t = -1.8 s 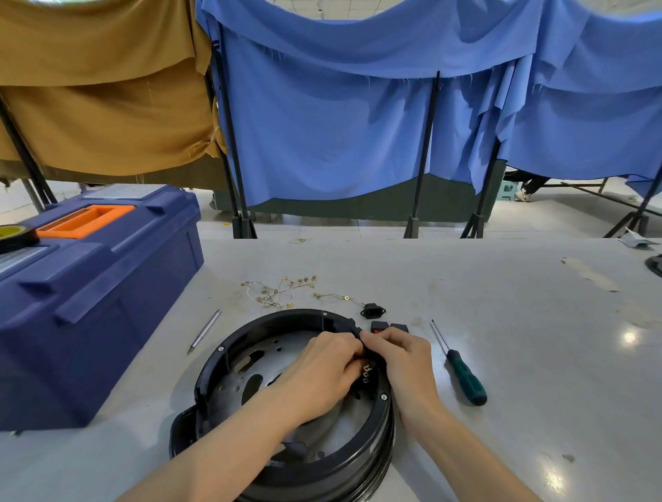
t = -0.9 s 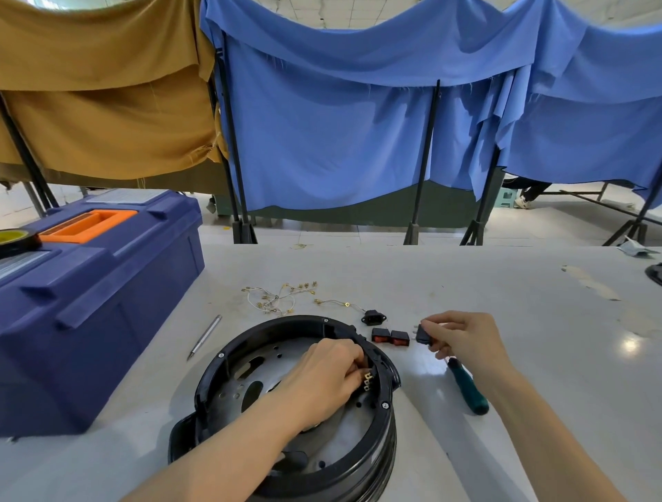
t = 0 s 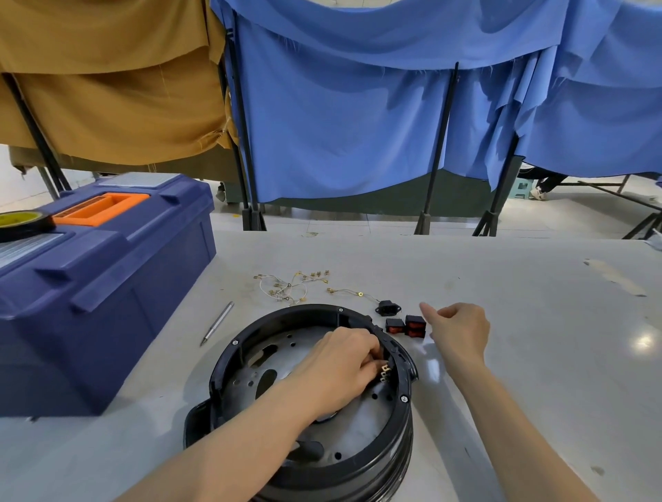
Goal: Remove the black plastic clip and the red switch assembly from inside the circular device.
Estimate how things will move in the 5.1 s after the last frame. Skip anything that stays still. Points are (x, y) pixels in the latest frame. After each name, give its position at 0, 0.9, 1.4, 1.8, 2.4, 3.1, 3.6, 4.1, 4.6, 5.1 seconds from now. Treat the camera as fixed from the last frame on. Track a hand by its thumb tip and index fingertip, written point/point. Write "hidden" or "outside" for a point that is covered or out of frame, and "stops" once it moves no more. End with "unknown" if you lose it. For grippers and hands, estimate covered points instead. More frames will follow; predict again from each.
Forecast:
round black device with metal plate: (310, 400) (308, 409) (309, 412) (308, 411) (309, 411) (310, 398) (311, 399) (311, 399) (310, 415) (319, 406)
black and red rocker switch: hidden (408, 364) (405, 362) (408, 359) (431, 344) (395, 323) (394, 325) (402, 328) stops
left hand: (380, 355)/(383, 357) (392, 371)/(388, 373) (389, 366)/(379, 373) (387, 362)/(380, 372) (385, 369)/(382, 370) (392, 371)/(381, 366) (390, 370)/(380, 365) (379, 366)/(378, 365) (417, 379)/(381, 416) (429, 446)/(389, 427)
right hand: (424, 303)/(430, 328) (408, 383)/(399, 359) (409, 386)/(397, 362) (407, 385)/(398, 362) (429, 348)/(427, 343) (394, 308)/(403, 311) (389, 306)/(406, 314) (400, 302)/(405, 332) (388, 341)/(386, 354) (412, 347)/(408, 358)

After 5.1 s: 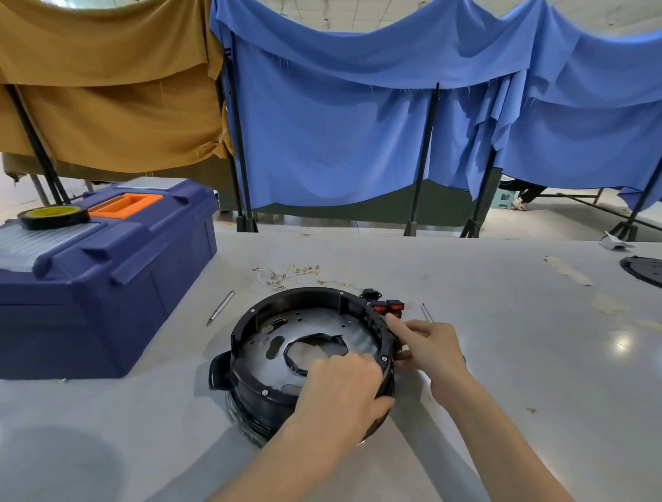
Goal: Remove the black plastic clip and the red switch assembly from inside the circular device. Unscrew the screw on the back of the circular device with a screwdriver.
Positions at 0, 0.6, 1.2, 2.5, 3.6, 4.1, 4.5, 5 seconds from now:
round black device with metal plate: (310, 362) (344, 332) (363, 306) (340, 381) (343, 383) (343, 382) (344, 382) (341, 391)
green-handled screwdriver: (432, 321) (432, 321) (432, 321) (432, 321) (464, 341) (456, 341) (452, 303) (419, 296)
left hand: (397, 387)/(366, 375) (398, 246)/(351, 283) (302, 224)/(302, 251) (278, 299)/(254, 334) (294, 308)/(294, 285) (291, 305)/(295, 284) (290, 307)/(295, 285) (296, 316)/(302, 294)
right hand: (386, 316)/(383, 325) (380, 343)/(380, 322) (412, 309)/(397, 309) (394, 314)/(387, 320) (441, 341)/(440, 318) (462, 346)/(455, 327) (452, 295)/(464, 281) (415, 294)/(430, 277)

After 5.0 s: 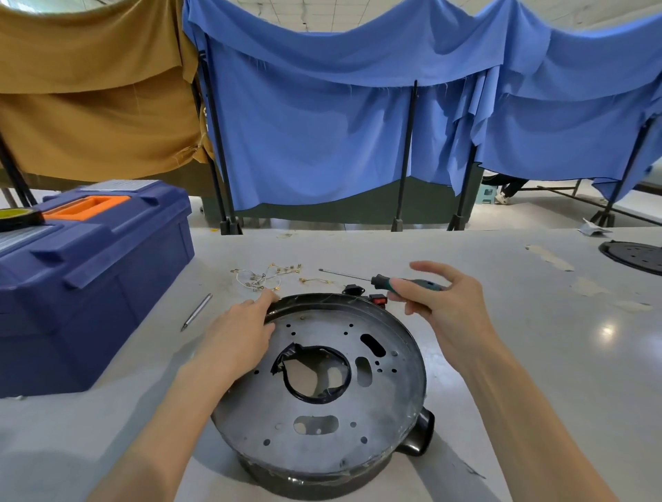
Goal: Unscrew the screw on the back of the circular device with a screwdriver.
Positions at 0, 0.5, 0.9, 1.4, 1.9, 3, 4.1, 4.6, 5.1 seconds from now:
round black device with metal plate: (320, 391) (326, 398) (330, 396) (327, 406) (326, 409) (325, 415) stops
green-handled screwdriver: (391, 284) (355, 264) (342, 259) (337, 270) (337, 272) (310, 272) stops
left hand: (272, 316)/(278, 292) (294, 319)/(296, 311) (291, 321)/(300, 307) (300, 326)/(313, 320) (302, 327)/(312, 323) (323, 286)/(326, 290) (320, 287)/(316, 292) (318, 285)/(326, 276) (316, 282)/(325, 283)
right hand: (393, 285)/(408, 267) (351, 259)/(360, 241) (339, 257)/(344, 230) (338, 266)/(339, 242) (338, 267)/(337, 243) (297, 256)/(295, 221) (303, 254)/(294, 223) (308, 255)/(299, 219) (317, 257)/(297, 224)

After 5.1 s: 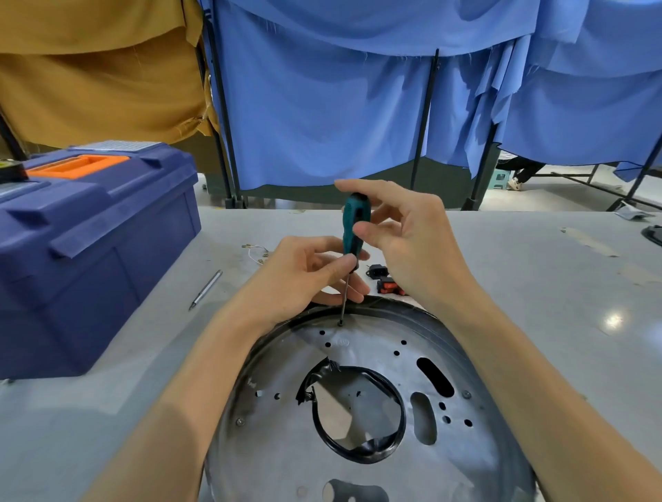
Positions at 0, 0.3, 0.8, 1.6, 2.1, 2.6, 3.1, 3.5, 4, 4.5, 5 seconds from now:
left hand: (352, 256)/(363, 257) (358, 264)/(354, 262) (349, 257)/(361, 256) (359, 263)/(362, 254) (345, 258)/(358, 256) (354, 264)/(351, 252) (341, 254)/(356, 249) (347, 258)/(356, 256) (353, 268)/(348, 254) (350, 256)/(360, 257) (347, 257)/(354, 257)
right hand: (356, 226)/(335, 183) (335, 220)/(332, 183) (355, 225)/(338, 181) (351, 224)/(335, 179) (342, 228)/(330, 193) (335, 224)/(331, 184) (354, 223)/(338, 182) (354, 228)/(335, 184) (330, 226)/(332, 190) (349, 219)/(340, 177) (347, 222)/(339, 187)

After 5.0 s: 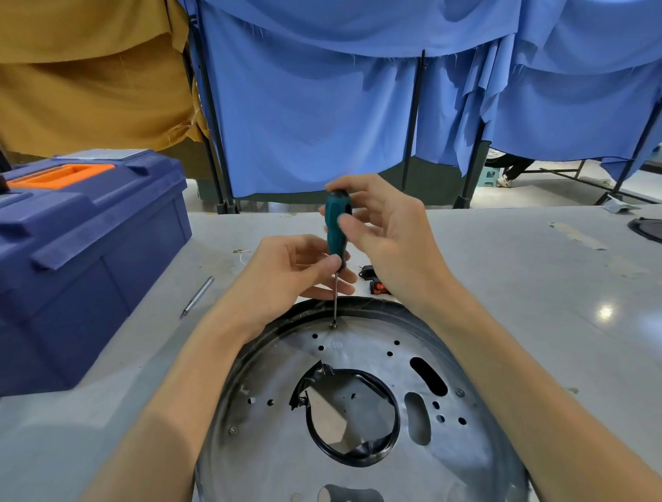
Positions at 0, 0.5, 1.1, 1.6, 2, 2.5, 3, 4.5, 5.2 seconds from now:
green-handled screwdriver: (336, 245) (336, 245) (337, 247) (342, 246) (340, 247) (339, 248) (342, 247) (346, 247) (365, 277)
left hand: (337, 259)/(344, 259) (345, 269)/(337, 264) (341, 254)/(351, 249) (335, 259)/(353, 261) (336, 259)/(348, 264) (345, 268)/(341, 254) (339, 265)/(352, 263) (344, 284)/(341, 262) (325, 328)/(340, 325)
right hand: (335, 224)/(326, 189) (337, 229)/(323, 195) (326, 224)/(333, 181) (339, 226)/(326, 185) (339, 227)/(324, 187) (319, 230)/(319, 192) (342, 230)/(330, 185) (335, 226)/(339, 189) (352, 294)/(343, 295)

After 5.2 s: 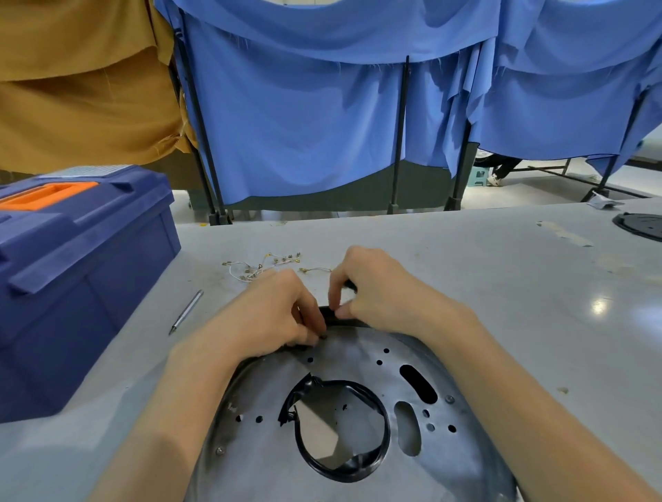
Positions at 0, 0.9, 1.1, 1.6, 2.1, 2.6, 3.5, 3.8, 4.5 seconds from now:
round black device with metal plate: (350, 422) (350, 422) (350, 422) (350, 422) (350, 422) (350, 422) (350, 415) (350, 416) (323, 408)
green-handled screwdriver: (352, 286) (414, 312) (414, 312) (413, 312) (414, 311) (413, 313) (446, 296) (456, 291) (417, 287)
left hand: (314, 339)/(328, 336) (322, 322)/(324, 323) (326, 318)/(317, 320) (317, 320)/(315, 319) (310, 313)/(313, 315) (311, 288)/(320, 290) (313, 315)/(328, 308) (312, 316)/(327, 309) (268, 318)/(242, 333)
right hand: (339, 304)/(330, 305) (352, 331)/(336, 319) (353, 328)/(335, 316) (352, 328)/(336, 319) (357, 315)/(342, 319) (325, 330)/(335, 322) (414, 313)/(418, 314) (380, 279)/(415, 299) (356, 310)/(377, 312)

